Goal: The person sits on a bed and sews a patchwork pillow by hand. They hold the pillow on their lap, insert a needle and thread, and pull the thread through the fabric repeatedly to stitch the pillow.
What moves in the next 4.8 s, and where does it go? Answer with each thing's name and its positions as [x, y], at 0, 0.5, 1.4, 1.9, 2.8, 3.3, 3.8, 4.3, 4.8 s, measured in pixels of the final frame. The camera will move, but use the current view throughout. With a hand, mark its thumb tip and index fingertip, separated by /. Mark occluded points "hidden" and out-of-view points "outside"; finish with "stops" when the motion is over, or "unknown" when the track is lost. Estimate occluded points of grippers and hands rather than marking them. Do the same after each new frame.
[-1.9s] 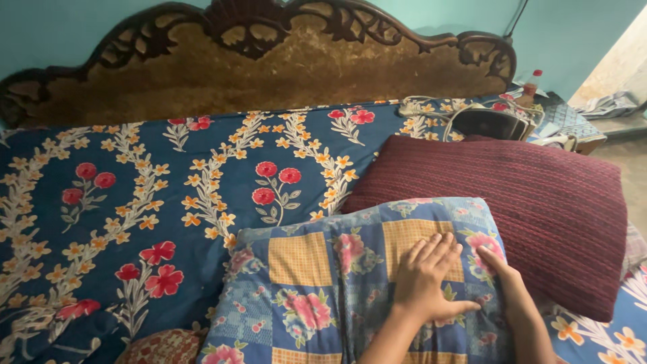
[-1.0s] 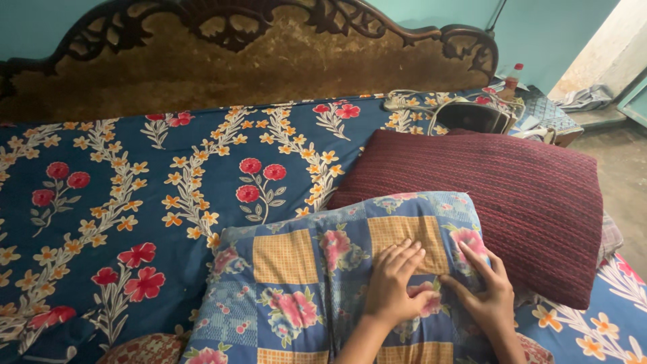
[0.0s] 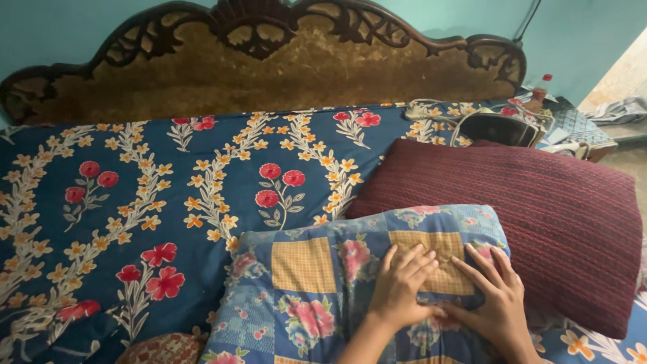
left hand: [442, 312]/[437, 263] [444, 303]/[433, 265] [418, 302]/[409, 264] [417, 305]/[408, 253] [396, 313]/[382, 250] [394, 299]/[384, 262] [400, 319]/[384, 251] [396, 316]/[380, 250] [389, 298]/[381, 265]
right hand: [444, 306]/[455, 260] [445, 296]/[452, 265] [430, 297]/[434, 261] [424, 302]/[431, 253] [405, 300]/[412, 240] [414, 286]/[406, 256] [397, 306]/[403, 243] [392, 305]/[386, 245] [383, 292]/[389, 258]

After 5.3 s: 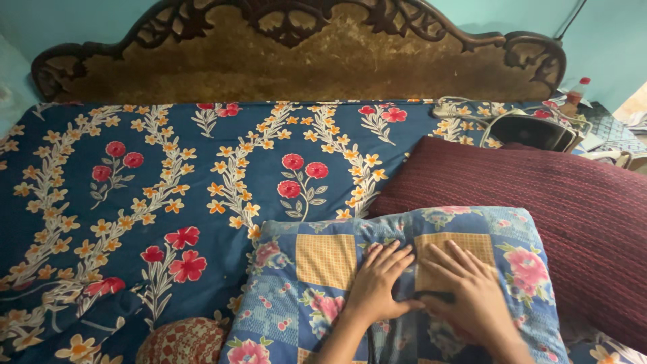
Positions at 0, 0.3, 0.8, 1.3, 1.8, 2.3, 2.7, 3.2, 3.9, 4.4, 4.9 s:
left hand: [420, 305]/[412, 255] [425, 308]/[414, 254] [449, 314]/[441, 248] [447, 296]/[443, 263] [447, 294]/[439, 261] [445, 297]/[437, 262] [444, 297]/[434, 262] [442, 297]/[434, 262] [442, 296]/[433, 262] [441, 296]/[432, 263] [437, 293]/[433, 261]
right hand: [423, 301]/[423, 256] [466, 320]/[471, 249] [459, 309]/[469, 249] [462, 296]/[465, 259] [463, 296]/[473, 257] [482, 315]/[501, 249] [484, 300]/[497, 272] [488, 305]/[506, 266] [491, 297]/[525, 260] [484, 297]/[527, 256] [444, 294]/[481, 244]

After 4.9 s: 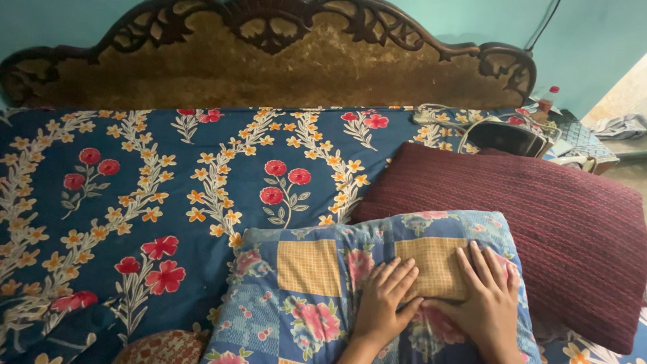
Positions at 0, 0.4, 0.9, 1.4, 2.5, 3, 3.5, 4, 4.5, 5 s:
left hand: [420, 299]/[415, 268] [421, 301]/[415, 269] [421, 300]/[415, 269] [419, 313]/[410, 258] [410, 298]/[401, 275] [406, 304]/[384, 250] [382, 320]/[379, 264] [381, 305]/[377, 286] [378, 300]/[375, 267] [355, 331]/[334, 256]
right hand: [426, 300]/[460, 250] [448, 283]/[462, 260] [468, 265]/[471, 257] [416, 307]/[429, 254] [413, 293]/[415, 270] [411, 297]/[419, 265] [394, 313]/[396, 255] [385, 294]/[384, 281] [383, 293]/[387, 278] [364, 317]/[371, 262]

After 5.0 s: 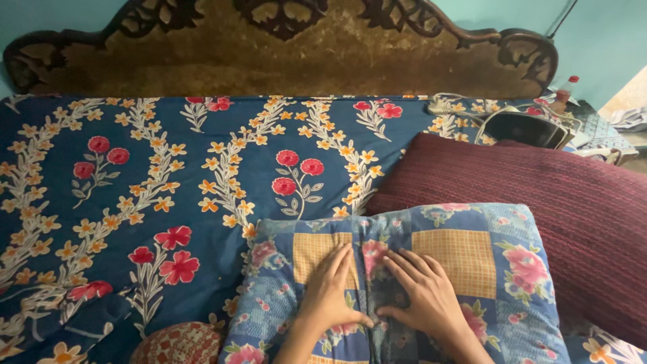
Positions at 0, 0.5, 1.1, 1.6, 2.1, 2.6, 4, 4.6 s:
left hand: [370, 324]/[348, 248] [363, 304]/[360, 263] [364, 298]/[362, 275] [356, 295]/[350, 254] [349, 300]/[344, 256] [348, 304]/[342, 275] [319, 316]/[298, 246] [314, 299]/[308, 269]
right hand: [380, 310]/[387, 255] [375, 303]/[375, 261] [370, 298]/[366, 282] [386, 296]/[380, 257] [357, 305]/[358, 253] [357, 297]/[348, 262] [328, 312]/[333, 258] [333, 301]/[324, 269]

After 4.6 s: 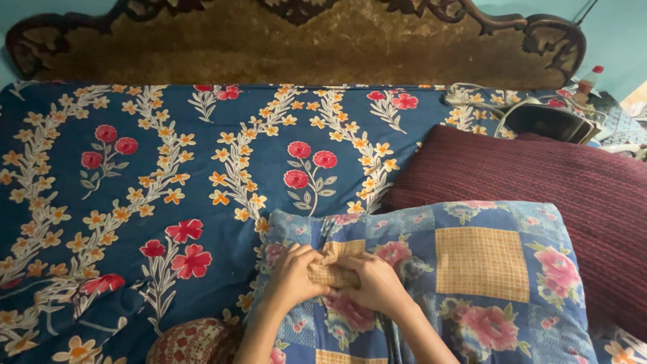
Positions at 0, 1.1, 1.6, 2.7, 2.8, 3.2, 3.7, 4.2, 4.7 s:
left hand: [328, 291]/[322, 261] [319, 288]/[305, 244] [284, 279]/[285, 246] [288, 278]/[284, 255] [287, 286]/[279, 246] [282, 301]/[279, 253] [284, 290]/[284, 267] [287, 288]/[286, 257] [284, 310]/[283, 276]
right hand: [347, 294]/[337, 261] [342, 283]/[336, 265] [309, 290]/[317, 248] [301, 275]/[311, 256] [302, 275]/[311, 255] [290, 296]/[290, 257] [294, 295]/[293, 257] [295, 294]/[293, 258] [284, 315]/[296, 273]

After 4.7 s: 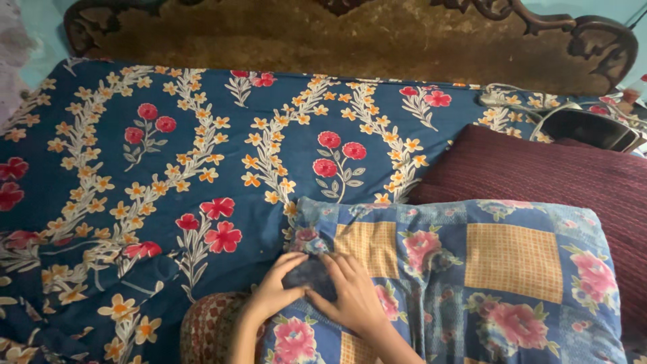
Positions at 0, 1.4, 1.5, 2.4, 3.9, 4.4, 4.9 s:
left hand: [307, 290]/[308, 258] [306, 298]/[306, 272] [306, 298]/[305, 268] [319, 293]/[312, 273] [349, 299]/[343, 277] [345, 288]/[343, 287] [354, 298]/[364, 264]
right hand: [309, 292]/[323, 254] [319, 302]/[325, 264] [319, 302]/[326, 265] [335, 288]/[341, 256] [358, 311]/[362, 265] [358, 301]/[359, 271] [374, 320]/[383, 257]

